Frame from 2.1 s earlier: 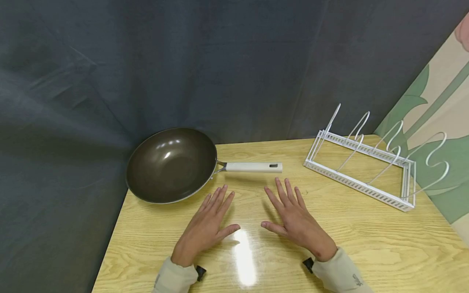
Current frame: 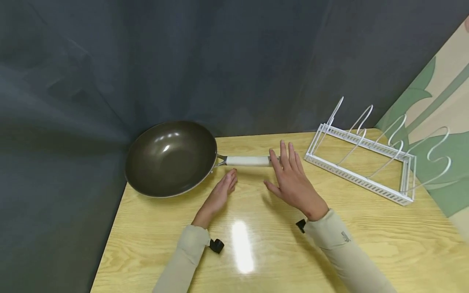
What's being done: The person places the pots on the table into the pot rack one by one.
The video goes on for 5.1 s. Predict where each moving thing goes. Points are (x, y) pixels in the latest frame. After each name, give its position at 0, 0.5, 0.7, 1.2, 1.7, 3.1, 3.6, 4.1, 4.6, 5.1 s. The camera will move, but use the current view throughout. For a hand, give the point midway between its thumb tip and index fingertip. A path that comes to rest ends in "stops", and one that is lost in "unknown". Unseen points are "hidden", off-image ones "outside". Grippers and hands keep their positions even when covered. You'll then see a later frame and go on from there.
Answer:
white wok with dark interior: (172, 159) (172, 159) (172, 159) (172, 159) (172, 159) (176, 155) (177, 155) stops
left hand: (238, 172) (237, 165) (236, 163) (238, 159) (238, 160) (238, 167) (236, 175) (235, 180) (233, 184) (232, 186)
right hand: (275, 167) (275, 158) (275, 160) (273, 161) (273, 173) (263, 202) (259, 209) (257, 216) (252, 220) (251, 225)

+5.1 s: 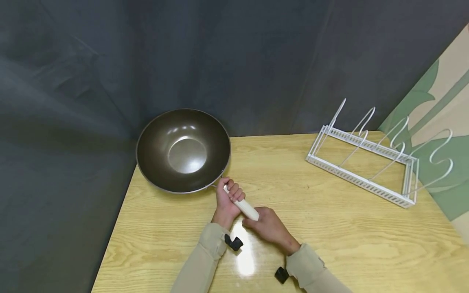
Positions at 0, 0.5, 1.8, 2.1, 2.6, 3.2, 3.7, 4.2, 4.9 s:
white wok with dark interior: (184, 151) (189, 144) (222, 127) (238, 123) (252, 111) (270, 98) (284, 90) (301, 84) (326, 80)
left hand: (234, 184) (239, 186) (267, 189) (275, 189) (287, 183) (295, 178) (304, 176) (314, 176) (330, 177)
right hand: (252, 223) (253, 228) (271, 238) (274, 240) (281, 235) (281, 229) (286, 227) (291, 228) (303, 228)

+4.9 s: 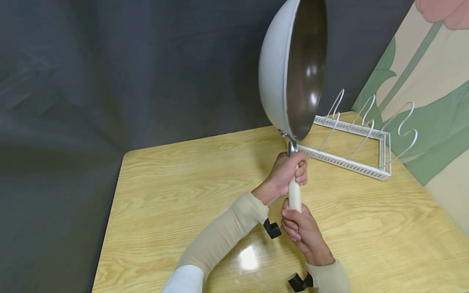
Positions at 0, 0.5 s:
white wok with dark interior: (292, 69) (311, 67)
left hand: (310, 162) (320, 163)

